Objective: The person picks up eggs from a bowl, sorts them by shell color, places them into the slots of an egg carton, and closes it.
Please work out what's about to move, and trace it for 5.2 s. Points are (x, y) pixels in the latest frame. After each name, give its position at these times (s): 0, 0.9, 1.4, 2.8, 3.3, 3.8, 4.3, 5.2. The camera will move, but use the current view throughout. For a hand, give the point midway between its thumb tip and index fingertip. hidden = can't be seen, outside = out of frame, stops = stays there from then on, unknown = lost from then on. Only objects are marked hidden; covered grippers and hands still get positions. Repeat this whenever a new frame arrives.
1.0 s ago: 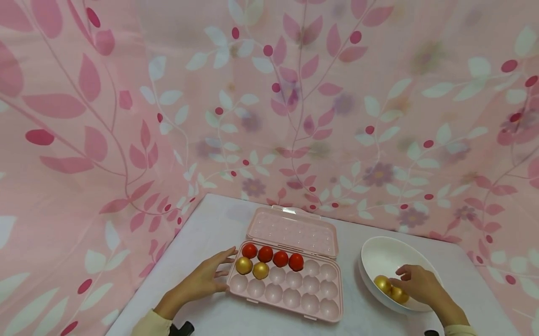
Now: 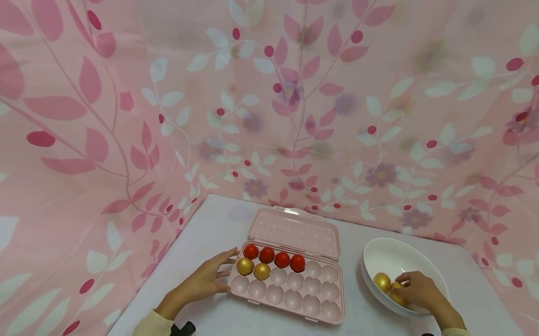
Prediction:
gold egg: hidden (397, 283) (386, 270) (301, 259) (283, 268) (280, 273) stops

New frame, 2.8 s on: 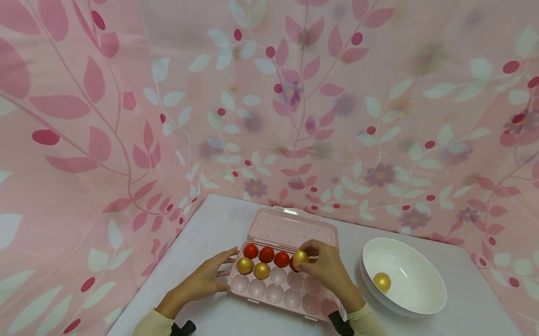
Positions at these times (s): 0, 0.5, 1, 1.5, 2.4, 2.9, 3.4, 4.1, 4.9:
gold egg: (301, 258) (284, 267) (280, 272) stops
gold egg: (382, 282) (382, 282) (382, 282) (382, 282) (382, 282) (384, 285) (385, 286) (369, 253) (317, 263)
right hand: (296, 260) (278, 268) (273, 272) (273, 274) (376, 263) (386, 283) (384, 281) (365, 255) (313, 265)

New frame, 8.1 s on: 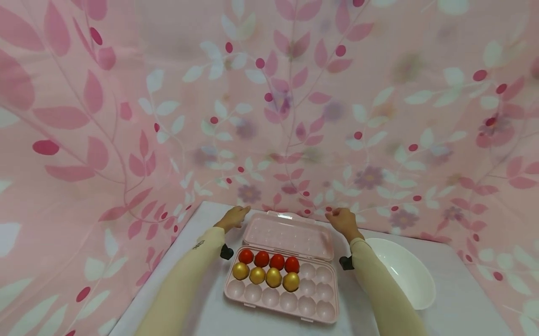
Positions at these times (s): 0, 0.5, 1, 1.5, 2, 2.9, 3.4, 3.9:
pink egg carton with hinged lid: (285, 267) (285, 267) (285, 267) (285, 263) (284, 260) (281, 280) (282, 282) hidden
left hand: (246, 209) (246, 218) (248, 219) (249, 209) (243, 205) (243, 260) (254, 293) unknown
right hand: (329, 215) (328, 232) (327, 235) (332, 221) (340, 216) (317, 273) (300, 301) unknown

